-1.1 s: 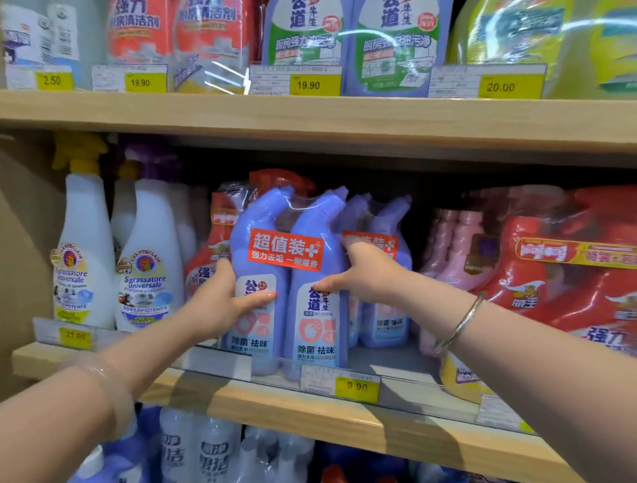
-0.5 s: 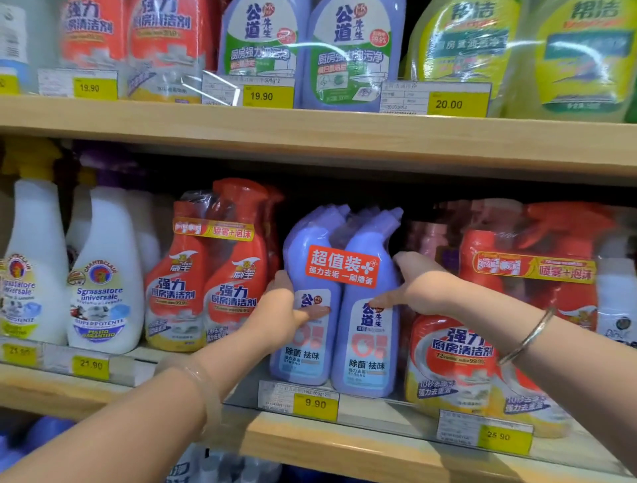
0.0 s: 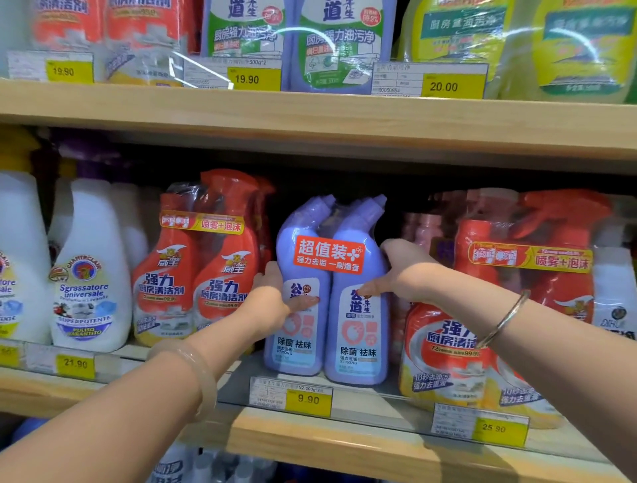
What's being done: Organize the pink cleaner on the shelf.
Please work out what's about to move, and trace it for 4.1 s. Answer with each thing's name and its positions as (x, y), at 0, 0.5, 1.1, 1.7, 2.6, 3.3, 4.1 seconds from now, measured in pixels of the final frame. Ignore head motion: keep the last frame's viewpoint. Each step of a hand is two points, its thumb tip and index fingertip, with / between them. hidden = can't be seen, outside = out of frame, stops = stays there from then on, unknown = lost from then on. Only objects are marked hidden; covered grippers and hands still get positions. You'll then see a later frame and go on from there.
purple toilet cleaner twin pack: (330, 294) (333, 294) (344, 311) stops
red kitchen spray cleaner twin pack: (508, 311) (508, 311) (524, 309) (559, 317) (243, 233) (166, 271) (173, 275)
left hand: (316, 297)/(285, 275) (319, 303)/(278, 272) (482, 350)/(441, 293) (488, 378)/(460, 303) (202, 307)/(193, 214) (137, 326)/(149, 254) (145, 314)/(140, 254)
right hand: (354, 291)/(376, 268) (357, 294)/(379, 261) (528, 298)/(598, 298) (552, 366)/(560, 299) (263, 278)/(332, 217) (188, 293)/(238, 260) (192, 277)/(239, 259)

